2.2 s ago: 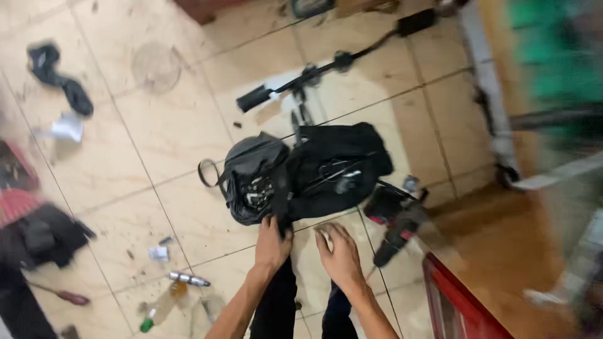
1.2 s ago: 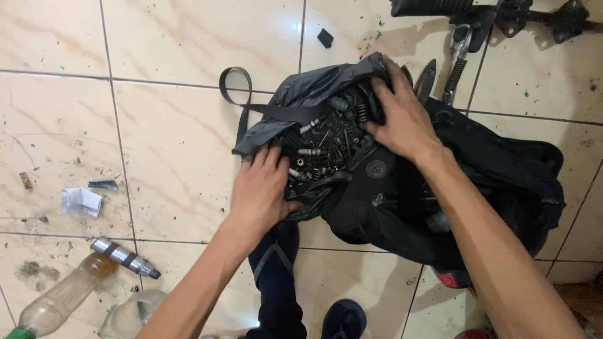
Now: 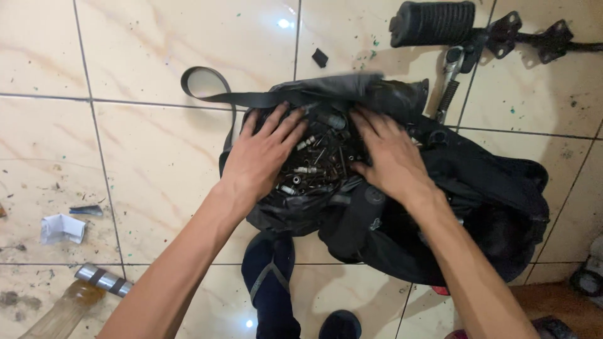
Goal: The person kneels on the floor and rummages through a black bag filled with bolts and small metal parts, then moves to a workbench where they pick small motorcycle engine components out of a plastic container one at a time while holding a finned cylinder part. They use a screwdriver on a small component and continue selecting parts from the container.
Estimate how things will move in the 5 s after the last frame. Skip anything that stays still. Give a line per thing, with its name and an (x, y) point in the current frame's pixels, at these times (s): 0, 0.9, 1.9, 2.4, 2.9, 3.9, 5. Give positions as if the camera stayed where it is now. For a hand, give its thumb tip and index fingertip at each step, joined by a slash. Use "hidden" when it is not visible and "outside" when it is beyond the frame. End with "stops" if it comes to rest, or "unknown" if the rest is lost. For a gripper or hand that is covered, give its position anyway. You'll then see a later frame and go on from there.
dark gray bag of bolts: (311, 155) (330, 168) (317, 170) (307, 173) (318, 175) (334, 169) (326, 174)
left hand: (276, 170)/(303, 121) (305, 257)/(310, 232) (305, 223)/(298, 202) (300, 238)/(304, 161) (281, 264)/(305, 191) (275, 246)/(284, 209) (274, 236)/(269, 199)
right hand: (356, 172)/(356, 114) (359, 221)/(366, 215) (372, 186)/(360, 155) (367, 203)/(352, 165) (344, 216)/(318, 179) (351, 205)/(341, 196) (356, 207)/(353, 177)

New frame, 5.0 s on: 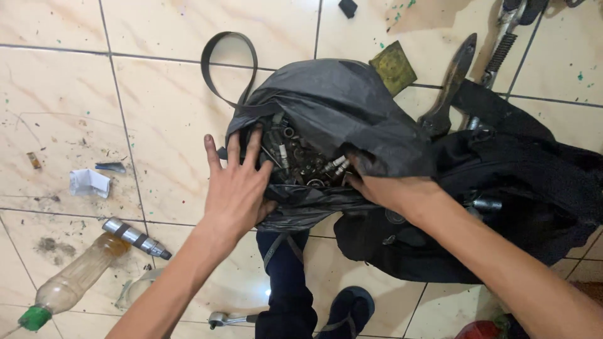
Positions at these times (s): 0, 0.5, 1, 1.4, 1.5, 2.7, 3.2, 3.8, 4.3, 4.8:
dark gray bag of bolts: (320, 143) (322, 146) (325, 145) (317, 156) (317, 150) (298, 158) (300, 161) (306, 172) (297, 167) (300, 168)
left hand: (268, 206)/(263, 169) (287, 187)/(287, 130) (290, 184)/(280, 95) (317, 239)/(338, 208) (318, 240)/(329, 209) (304, 237)/(333, 202) (305, 240)/(332, 207) (293, 248)/(302, 206) (285, 253)/(289, 235) (290, 261)/(290, 227)
right hand: (352, 177)/(349, 146) (349, 115)/(336, 89) (362, 177)/(354, 117) (361, 200)/(348, 177) (360, 194)/(349, 171) (350, 169)/(331, 140) (357, 179)/(346, 163) (332, 195)/(318, 178) (331, 180)/(323, 170) (339, 170)/(331, 156)

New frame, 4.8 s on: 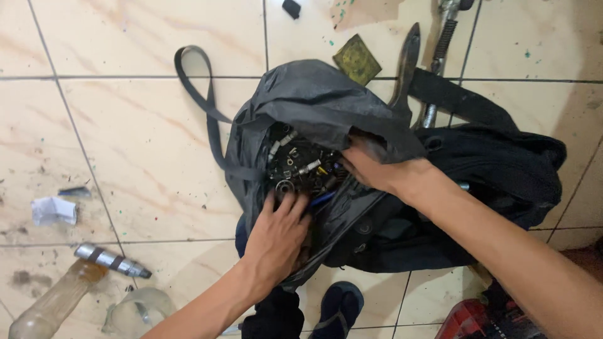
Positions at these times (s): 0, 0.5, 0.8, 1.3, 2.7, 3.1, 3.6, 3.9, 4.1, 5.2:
dark gray bag of bolts: (306, 158) (310, 158) (280, 141) (300, 127) stops
left hand: (301, 253)/(299, 218) (306, 250)/(294, 223) (296, 236)/(290, 208) (316, 331)/(299, 291) unknown
right hand: (347, 157)/(338, 144) (332, 150)/(321, 130) (300, 175)/(298, 160) (463, 274)/(465, 232) unknown

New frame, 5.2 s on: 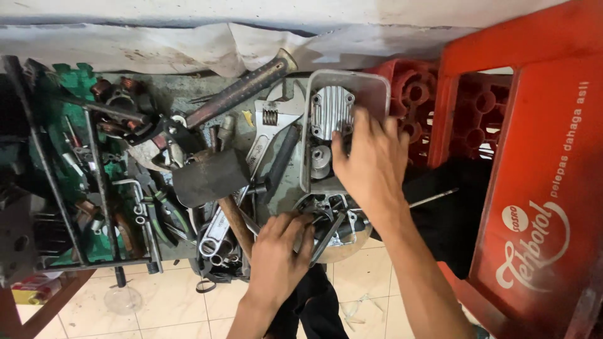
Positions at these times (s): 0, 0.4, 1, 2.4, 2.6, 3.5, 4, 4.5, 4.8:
square finned silver cover: (333, 111) (332, 112) (307, 234) hidden hidden hidden hidden hidden hidden
round finned engine cover: (345, 153) (345, 153) (345, 153) (286, 280) (290, 286) (260, 267) (279, 277) (279, 270) (277, 270)
small finned metal plate: (364, 153) (364, 153) (364, 153) (348, 151) (343, 146) (255, 306) (277, 308) (274, 304) (275, 302)
dark cam sprocket: hidden hidden (333, 109) (333, 109) (333, 109) (333, 109) (329, 103) (331, 140) (332, 161)
left hand: (310, 233)/(309, 220) (305, 236)/(305, 224) (309, 235)/(309, 217) (259, 266)/(298, 245) (260, 259)/(308, 250) (236, 284)/(272, 230) (258, 307)/(292, 246) (267, 298)/(293, 242) (267, 297)/(292, 241)
right hand: (337, 137)/(354, 120) (339, 122)/(360, 95) (337, 247)/(337, 225) (338, 183)/(358, 139) (343, 173)/(356, 119) (270, 298)/(266, 276) (336, 120)/(331, 85) (346, 167)/(345, 154) (323, 166)/(327, 154)

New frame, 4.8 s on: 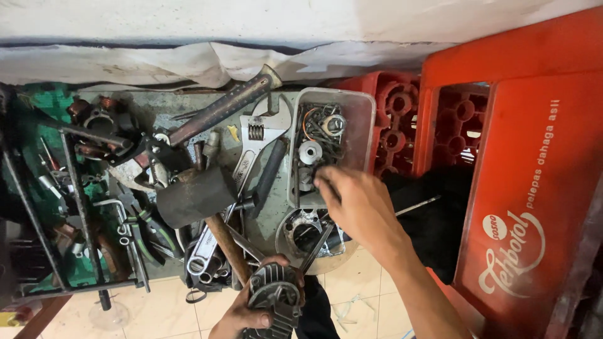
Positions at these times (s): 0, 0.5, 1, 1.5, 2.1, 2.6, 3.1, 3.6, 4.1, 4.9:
round finned engine cover: (274, 290) (280, 293) (282, 293) (285, 293) (285, 289) (284, 292) (286, 295) (286, 294) (287, 294) (296, 294)
small finned metal plate: (273, 322) (279, 323) (283, 322) (289, 322) (285, 323) (283, 327) (284, 331) (280, 332) (285, 332) (286, 335)
rectangular plastic parts container: (332, 147) (333, 144) (335, 147) (333, 149) (335, 146) (339, 147) (341, 144) stops
left hand: (265, 322)/(288, 260) (275, 324)/(294, 265) (281, 323)/(294, 265) (287, 324)/(297, 265) (288, 325)/(300, 263) (288, 326)/(298, 265) (290, 329)/(299, 268) (291, 329)/(300, 268) (292, 329)/(302, 269) (300, 334)/(313, 273)
right hand: (317, 185)/(320, 172) (325, 162)/(348, 143) (326, 155)/(332, 130) (318, 166)/(327, 137) (320, 161)/(340, 144) (333, 153)/(328, 132) (333, 161)/(323, 147) (342, 170)/(328, 158) (323, 184)/(319, 157) (315, 168)/(316, 146)

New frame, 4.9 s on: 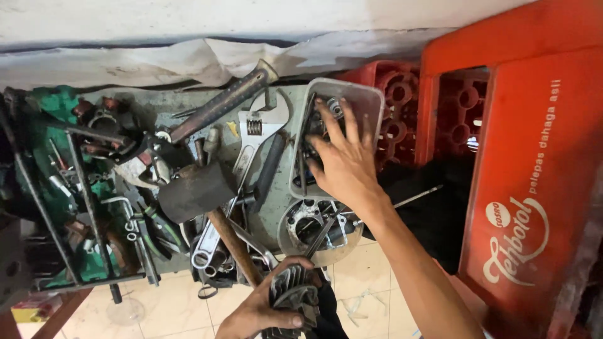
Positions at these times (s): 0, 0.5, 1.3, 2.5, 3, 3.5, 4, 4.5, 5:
left hand: (300, 331)/(313, 269) (301, 328)/(312, 269) (305, 326)/(315, 267) (310, 328)/(320, 271) (313, 328)/(323, 270) (309, 333)/(319, 274) stops
right hand: (311, 164)/(311, 142) (331, 143)/(339, 134) (313, 163)/(313, 140) (310, 164)/(310, 149) (312, 173)/(307, 145) (322, 150)/(332, 135) (314, 144)/(332, 103) (325, 124)/(328, 109) (327, 127)/(323, 117)

